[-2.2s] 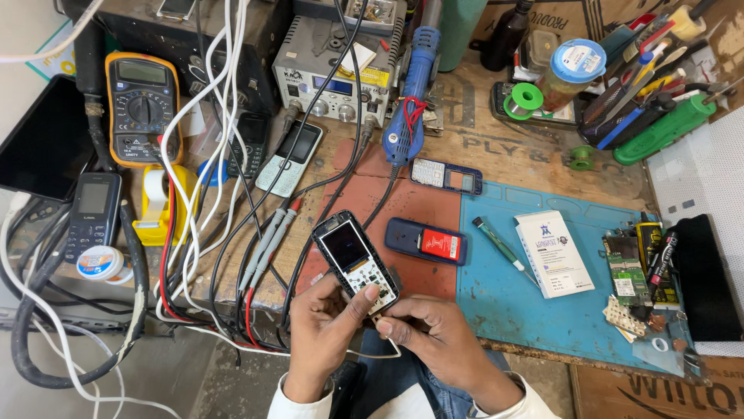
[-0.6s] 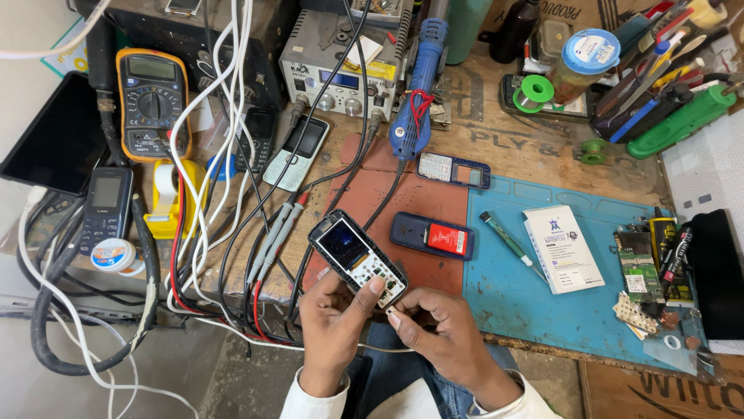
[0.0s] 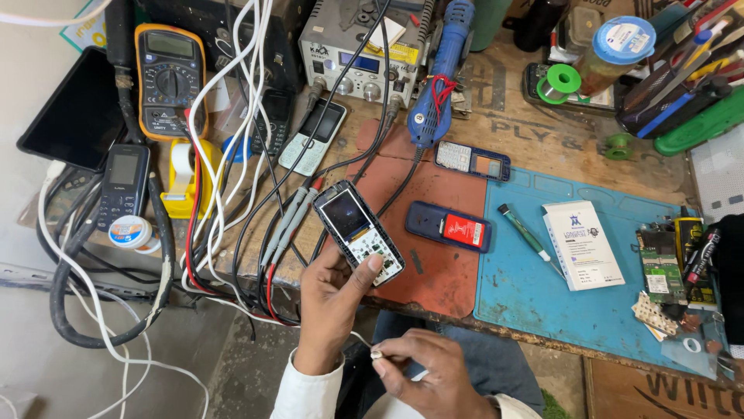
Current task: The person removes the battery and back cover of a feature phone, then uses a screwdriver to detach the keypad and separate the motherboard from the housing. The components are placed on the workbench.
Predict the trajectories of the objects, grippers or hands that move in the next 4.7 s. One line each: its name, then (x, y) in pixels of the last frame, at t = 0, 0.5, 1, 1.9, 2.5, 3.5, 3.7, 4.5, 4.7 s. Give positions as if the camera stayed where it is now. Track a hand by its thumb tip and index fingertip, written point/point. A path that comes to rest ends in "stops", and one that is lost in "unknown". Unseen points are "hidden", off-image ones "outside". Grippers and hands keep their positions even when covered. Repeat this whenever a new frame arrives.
black feature phone with exposed white keypad board: (358, 233) (380, 249) (374, 266) (392, 276) (380, 279) (381, 287) stops
green precision screwdriver: (528, 236) (528, 236) (528, 236) (528, 236) (528, 236) (449, 315) (436, 331) (462, 270) (447, 314)
black phone battery: hidden hidden hidden hidden (384, 297) (382, 310) (375, 312) stops
left hand: (375, 261)/(377, 250) (391, 281)/(398, 262) (382, 251)/(346, 207) (384, 240)/(412, 224) (356, 239)/(388, 219) (354, 248)/(394, 230) stops
right hand: (380, 366)/(379, 348) (419, 315)/(436, 277) (404, 327)/(411, 294) (376, 339)/(431, 247) (456, 284)/(470, 248) (424, 315)/(425, 295) (412, 320)/(411, 302) (439, 283)/(440, 266) (420, 315)/(429, 295)

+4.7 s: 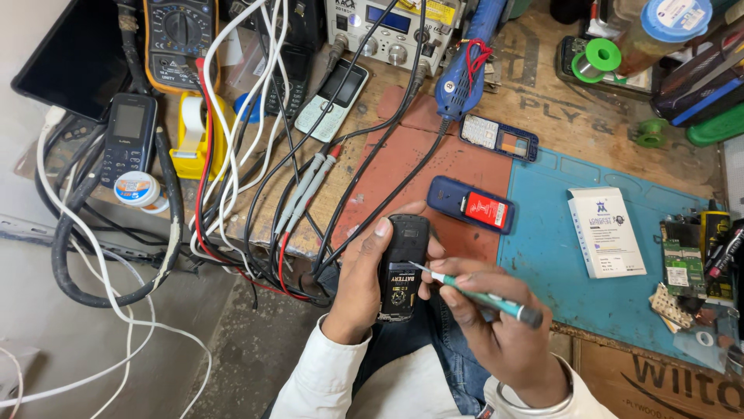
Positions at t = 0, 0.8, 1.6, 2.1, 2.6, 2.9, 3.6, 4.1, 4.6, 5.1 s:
black feature phone with exposed white keypad board: (403, 267) (412, 278) (401, 265) (398, 264) (396, 266) (396, 266) (395, 267) (394, 266) (394, 264) (393, 253)
green precision screwdriver: (479, 294) (462, 222) (459, 255) (479, 300) (569, 230) (537, 217) (515, 207) (516, 181) (543, 254) (515, 284)
black phone battery: (401, 289) (407, 299) (403, 285) (434, 293) (521, 213) (494, 211) (492, 196) (496, 175) stops
blue phone body with red battery: (471, 205) (471, 205) (471, 205) (471, 205) (471, 205) (471, 205) (476, 191) (481, 170) stops
left hand: (381, 222)/(421, 207) (400, 234)/(437, 221) (373, 217)/(413, 196) (368, 218)/(404, 194) (368, 220)/(404, 196) (367, 221)/(404, 198) (367, 221)/(406, 198) (365, 220)/(405, 200) (363, 219)/(405, 200) (375, 227)/(380, 187)
right hand: (452, 294)/(464, 273) (450, 222)/(448, 227) (445, 264)/(436, 235) (448, 306)/(458, 279) (525, 221)/(542, 205) (501, 214)/(513, 199) (481, 218)/(506, 183) (484, 197)/(513, 163) (509, 230)/(512, 251) (475, 280)/(477, 262)

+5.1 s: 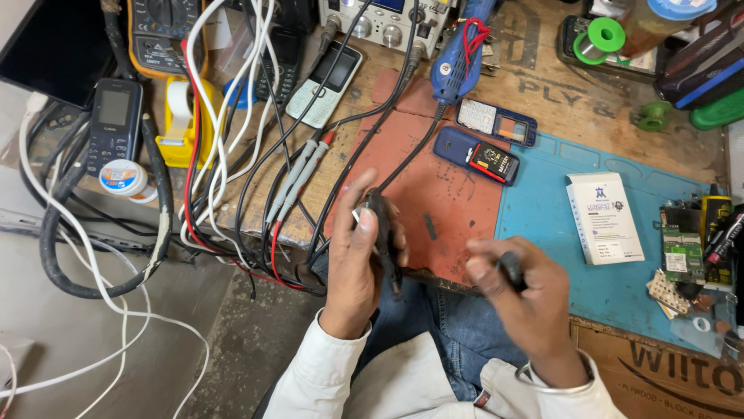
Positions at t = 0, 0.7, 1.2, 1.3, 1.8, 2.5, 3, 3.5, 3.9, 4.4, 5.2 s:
black feature phone with exposed white keypad board: (385, 241) (410, 239) (408, 246) (407, 246) (413, 248) (413, 263) (454, 243) (413, 271) (439, 289) (431, 318) (439, 306)
green precision screwdriver: (510, 271) (474, 282) (467, 291) (466, 291) (475, 281) (455, 287) (498, 271) (518, 281) (512, 285) (511, 303) (519, 281)
left hand: (366, 215)/(372, 173) (440, 249)/(370, 169) (433, 258)/(372, 170) (432, 258)/(371, 168) (446, 263)/(372, 176) (442, 282)/(402, 195) (444, 270)/(412, 188) (420, 257)/(411, 231) (439, 278)/(443, 269) (436, 289)/(435, 295) (417, 256)/(432, 280)
right hand: (469, 268)/(472, 250) (432, 293)/(429, 268) (428, 303)/(424, 269) (428, 303)/(424, 267) (441, 293)/(437, 267) (428, 304)/(434, 301) (455, 282)/(454, 274) (473, 284)/(462, 249) (458, 293)/(453, 275) (460, 323)/(453, 312) (476, 301)/(460, 276)

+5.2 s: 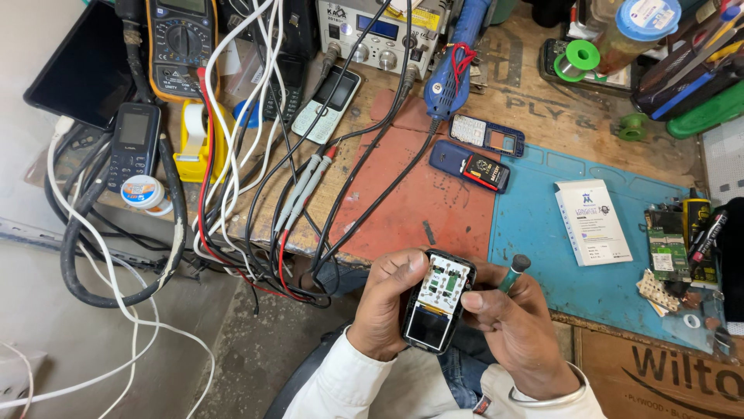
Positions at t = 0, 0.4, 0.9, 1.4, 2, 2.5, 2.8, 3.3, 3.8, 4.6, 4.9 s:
black feature phone with exposed white keypad board: (438, 301) (443, 298) (441, 291) (405, 267) (431, 243) (472, 259) (450, 246) (456, 270) (453, 272) (436, 281) (417, 296)
green precision screwdriver: (511, 277) (509, 271) (501, 261) (514, 285) (505, 295) (544, 302) (557, 285) (548, 273) (543, 278) (502, 305) (507, 277)
left hand: (417, 254)/(431, 277) (424, 256)/(438, 275) (419, 246)/(453, 259) (365, 225)/(419, 224) (401, 265)/(394, 207) (430, 290)/(435, 238) (430, 268)/(412, 215) (459, 289)/(466, 241) (433, 270)/(445, 215) (396, 236)/(441, 219) (381, 236)/(438, 224)
right hand: (472, 297)/(458, 275) (475, 289)/(464, 275) (474, 279)/(463, 269) (537, 260)/(500, 273) (525, 302)/(487, 284) (550, 298)/(513, 289) (565, 280)/(536, 268) (523, 268)/(528, 245) (508, 269)/(515, 248) (468, 283)/(477, 268) (476, 279)/(474, 260)

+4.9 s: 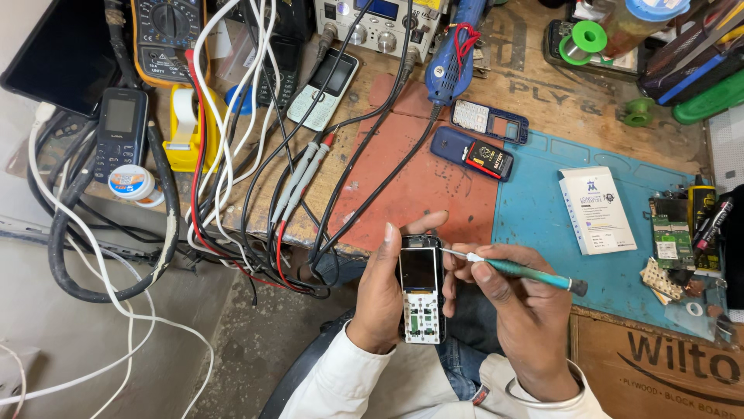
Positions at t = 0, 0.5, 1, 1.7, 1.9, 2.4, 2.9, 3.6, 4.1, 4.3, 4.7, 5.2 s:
black feature phone with exposed white keypad board: (421, 289) (422, 291) (382, 262) (377, 265) (381, 267) (399, 267) (416, 284) (412, 261) (409, 262) (405, 262) (393, 258) (390, 257)
green precision screwdriver: (515, 269) (515, 259) (472, 285) (435, 280) (453, 273) (448, 280) (457, 321) (446, 273) (448, 263) (430, 255) (463, 254) (421, 252)
left hand: (383, 227)/(442, 214) (387, 227)/(446, 215) (321, 236)/(363, 202) (313, 245)/(354, 210) (317, 244)/(362, 208) (347, 250)/(388, 210) (391, 305)/(425, 226) (385, 244)/(412, 200) (389, 241)/(415, 200) (366, 228)/(406, 195) (348, 230)/(385, 191) (339, 231)/(383, 193)
right hand: (482, 271)/(480, 251) (491, 263)/(479, 246) (455, 285)/(449, 268) (400, 306)/(419, 279) (414, 294)/(420, 277) (409, 302)/(425, 267) (408, 316)/(431, 268) (412, 291)/(426, 257) (408, 278)/(429, 221) (398, 272)/(418, 226) (418, 263)/(438, 249) (386, 271)/(404, 234)

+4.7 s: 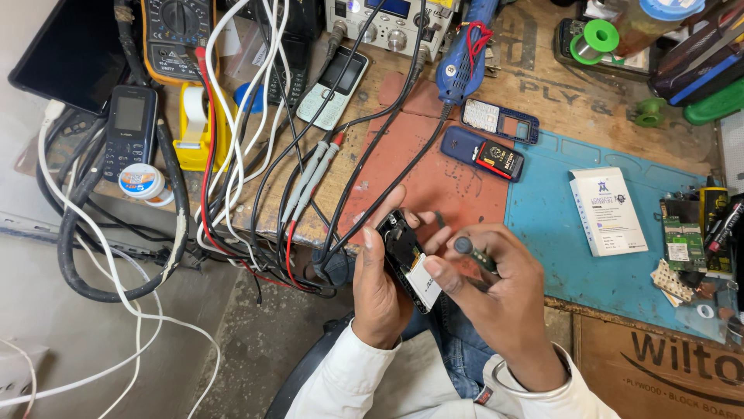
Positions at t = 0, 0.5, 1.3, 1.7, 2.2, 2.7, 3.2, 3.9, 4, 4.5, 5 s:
black feature phone with exposed white keypad board: (408, 260) (404, 259) (394, 251) (401, 258) (408, 261) (409, 268) (399, 278) (413, 284) (411, 283) (420, 298) (424, 292)
green precision screwdriver: (479, 256) (436, 254) (438, 273) (444, 277) (448, 277) (451, 287) (539, 286) (465, 318) (469, 322) (511, 276) (492, 315)
small black plastic plate: (401, 241) (400, 243) (484, 179) stops
left hand: (363, 231)/(399, 191) (354, 232)/(397, 194) (343, 236)/(383, 192) (352, 241)/(390, 193) (356, 245)/(395, 193) (359, 250)/(391, 198) (346, 239)/(403, 201) (370, 249)/(425, 210) (366, 248)/(424, 210) (391, 247)/(450, 230) (393, 243)/(451, 223)
right hand: (433, 265)/(453, 251) (401, 273)/(418, 235) (405, 296)/(430, 247) (409, 305)/(429, 264) (417, 303)/(431, 265) (418, 310)/(429, 270) (511, 285)/(488, 274) (424, 294)/(435, 271) (426, 296)/(436, 275) (486, 270)/(462, 267) (449, 288)/(457, 273)

